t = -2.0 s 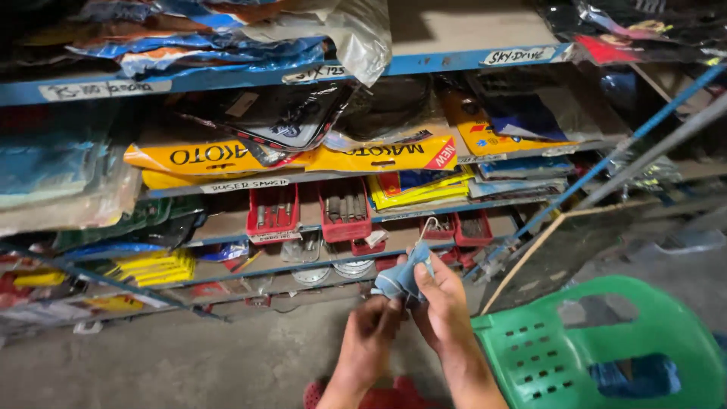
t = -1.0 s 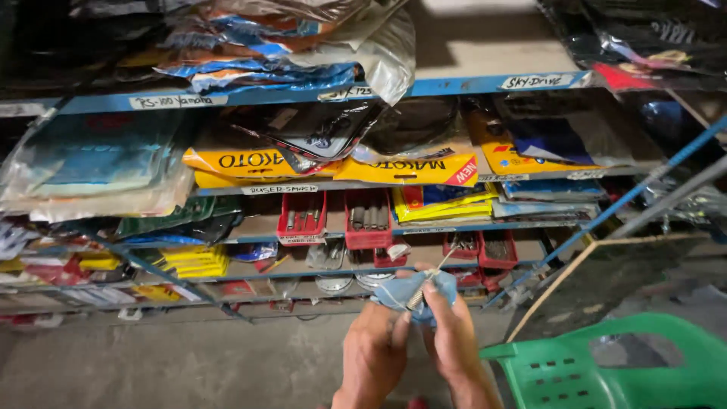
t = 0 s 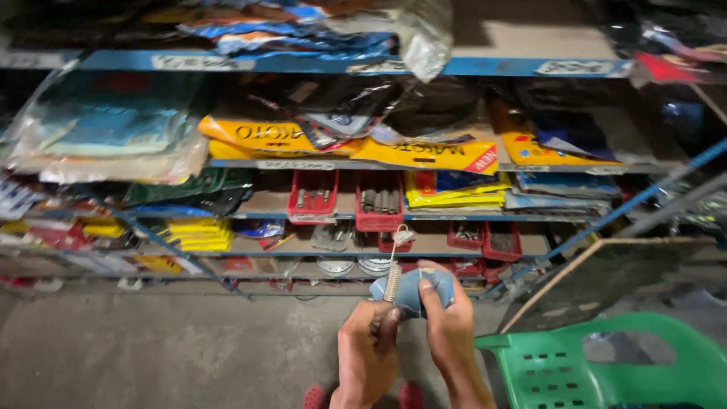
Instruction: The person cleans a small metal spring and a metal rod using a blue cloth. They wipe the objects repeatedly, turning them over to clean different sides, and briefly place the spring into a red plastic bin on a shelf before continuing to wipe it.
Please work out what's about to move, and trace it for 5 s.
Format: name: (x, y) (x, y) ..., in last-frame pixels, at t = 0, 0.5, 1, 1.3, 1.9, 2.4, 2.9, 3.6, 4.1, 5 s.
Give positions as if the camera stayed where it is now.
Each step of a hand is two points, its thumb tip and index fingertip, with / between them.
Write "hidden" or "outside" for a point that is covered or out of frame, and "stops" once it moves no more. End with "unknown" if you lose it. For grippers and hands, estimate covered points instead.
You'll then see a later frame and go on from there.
blue cloth: (413, 291) (403, 285) (382, 285) (406, 285) (357, 283) (248, 285) (193, 308) (169, 319) (192, 306) (304, 294)
small hooked metal spring: (392, 284) (394, 289) (379, 272) (398, 267) (356, 295) (239, 299) (175, 318) (154, 331) (170, 315) (295, 313)
left hand: (394, 319)/(399, 315) (404, 313)/(402, 311) (382, 308)/(384, 311) (403, 310)/(402, 311) (374, 329)/(376, 326) (267, 328)/(264, 324) (208, 337)/(207, 341) (186, 346)/(183, 354) (206, 334)/(200, 343) (317, 337)/(313, 341)
right hand: (426, 287)/(422, 268) (405, 303)/(405, 277) (388, 310)/(384, 282) (410, 301)/(404, 276) (369, 289)/(359, 268) (262, 284)/(247, 268) (208, 313)/(190, 301) (186, 320)/(165, 310) (209, 315)/(187, 304) (315, 300)/(298, 287)

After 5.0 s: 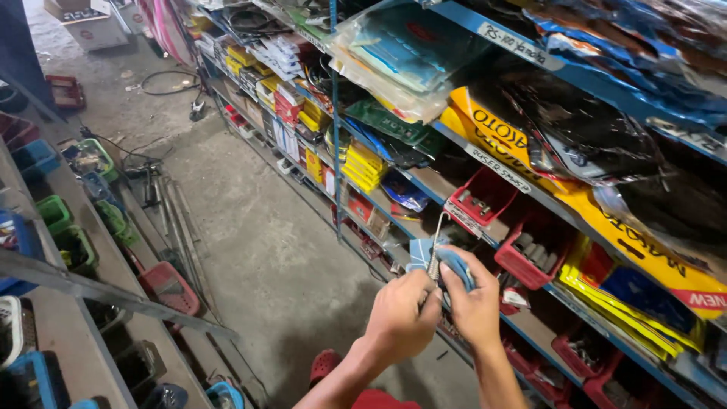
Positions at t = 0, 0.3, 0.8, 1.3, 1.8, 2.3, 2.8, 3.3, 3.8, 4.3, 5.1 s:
blue cloth: (441, 260) (480, 289) (527, 310) (557, 286) (533, 282) (560, 316) (537, 286) (461, 243) (463, 254) (505, 293) (532, 291)
small hooked metal spring: (434, 266) (478, 301) (524, 317) (548, 276) (522, 261) (557, 311) (531, 277) (460, 217) (448, 246) (485, 280) (526, 295)
left hand: (436, 297)/(430, 298) (476, 337)/(472, 339) (511, 349)/(501, 349) (531, 305)/(517, 300) (512, 313)/(501, 300) (563, 364)/(564, 347) (526, 317)/(509, 312) (444, 250)/(437, 246) (426, 270)/(425, 271) (476, 298)/(467, 299) (519, 309)/(520, 312)
right hand: (445, 272)/(441, 252) (485, 300)/(483, 279) (526, 324)/(534, 301) (550, 302)/(572, 283) (531, 306)/(550, 280) (552, 344)/(561, 313) (534, 306)/(537, 279) (452, 262)/(458, 235) (464, 260)/(473, 249) (519, 302)/(528, 292) (532, 326)/(552, 294)

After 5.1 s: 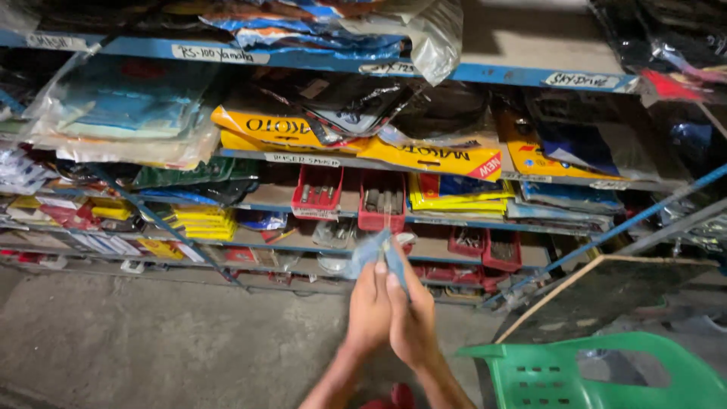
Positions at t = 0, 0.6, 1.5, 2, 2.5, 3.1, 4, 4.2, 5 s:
blue cloth: (377, 257) (389, 258) (381, 278) (370, 282) (373, 295) (374, 279) (371, 285) (381, 277) (405, 294)
small hooked metal spring: (383, 256) (381, 269) (344, 299) (343, 289) (344, 283) (350, 287) (356, 283) (365, 293) (358, 278)
left hand: (384, 272)/(389, 270) (368, 273)/(381, 304) (330, 316)/(335, 332) (333, 301)/(346, 318) (333, 294)/(350, 314) (344, 298)/(363, 307) (370, 297)/(376, 286) (374, 301)/(380, 293) (359, 301)/(367, 286)
right hand: (392, 284)/(391, 247) (439, 259)/(396, 250) (397, 269)/(390, 265) (381, 276)/(376, 255) (375, 283)/(381, 261) (382, 276)/(376, 266) (379, 301)/(365, 282) (390, 291)/(379, 266) (405, 287)/(409, 263)

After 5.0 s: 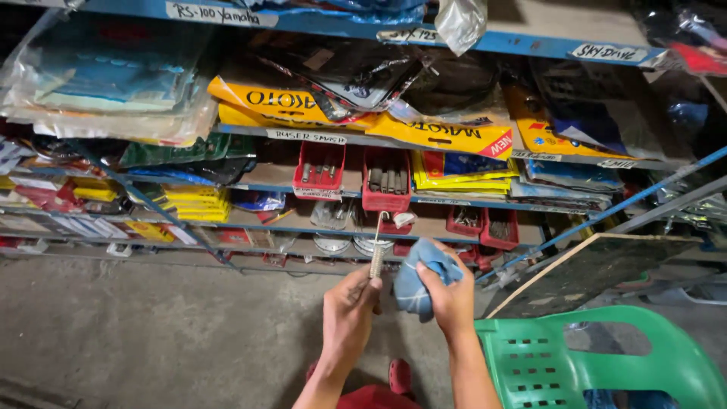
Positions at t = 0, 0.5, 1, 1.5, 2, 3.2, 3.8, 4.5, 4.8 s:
blue cloth: (423, 278) (413, 274) (389, 278) (359, 291) (340, 290) (347, 326) (388, 288) (348, 292) (346, 303)
small hooked metal spring: (376, 262) (381, 271) (370, 279) (341, 274) (326, 289) (307, 317) (313, 293) (317, 299) (316, 305)
left hand: (378, 286)/(385, 270) (379, 294)/(394, 279) (372, 300)/(379, 298) (341, 296)/(351, 269) (330, 311)/(341, 310) (301, 328)/(319, 306) (303, 306)/(313, 299) (312, 314)/(326, 307) (301, 323)/(315, 313)
right hand: (423, 271)/(427, 246) (413, 283)/(413, 248) (389, 294)/(382, 255) (364, 305)/(350, 266) (343, 305)/(329, 273) (344, 329)/(337, 313) (400, 280)/(397, 267) (347, 286)/(355, 257) (352, 301)/(344, 282)

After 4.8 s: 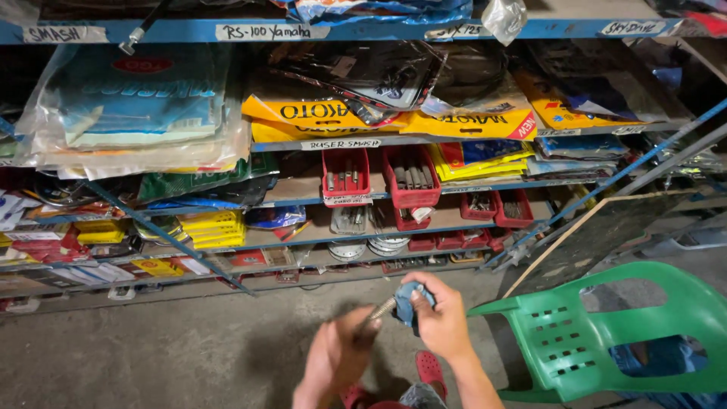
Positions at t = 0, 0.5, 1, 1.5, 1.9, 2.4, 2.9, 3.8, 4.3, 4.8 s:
blue cloth: (410, 302) (409, 302) (393, 315) (399, 309) (424, 287) (416, 297) (418, 297) (437, 230) (401, 216) (381, 222)
small hooked metal spring: (383, 309) (381, 305) (370, 313) (376, 311) (359, 294) (345, 261) (380, 269) (400, 236) (348, 205) hidden
left hand: (373, 329)/(383, 317) (375, 318)/(375, 331) (355, 323)/(348, 330) (367, 319)/(371, 331) (349, 310)/(353, 305) (351, 274)/(360, 266) (366, 271)/(371, 266) (388, 252)/(391, 246) (331, 220)/(334, 214) (355, 189)/(345, 177)
right hand: (414, 300)/(404, 282) (409, 294)/(401, 280) (398, 316)/(384, 301) (407, 305)/(391, 295) (428, 275)/(425, 251) (434, 274)/(423, 258) (419, 279)/(415, 267) (447, 196)/(423, 210) (416, 190)/(397, 191) (380, 206)/(379, 207)

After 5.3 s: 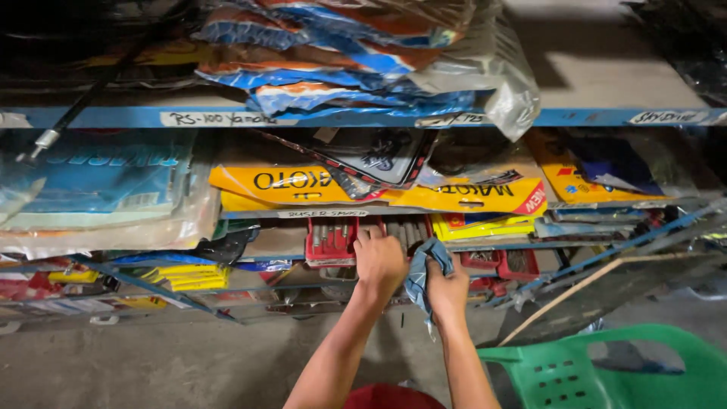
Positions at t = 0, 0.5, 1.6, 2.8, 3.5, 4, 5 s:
blue cloth: (427, 274) (440, 265) (485, 282) (465, 337) (475, 323) (521, 330) (494, 329)
thick metal spring: hidden hidden (424, 265) (428, 325) (434, 299) (468, 318) (458, 322)
left hand: (404, 255)/(389, 248) (384, 242)/(377, 241) (386, 280)/(392, 278) (366, 303)/(398, 301) (382, 283)/(405, 277) (432, 315)/(439, 304) (427, 291)/(418, 334)
right hand: (430, 259)/(433, 252) (439, 250)/(437, 247) (494, 259)/(475, 254) (486, 295)/(466, 299) (493, 299)/(484, 291) (555, 315)/(528, 300) (496, 293)/(476, 297)

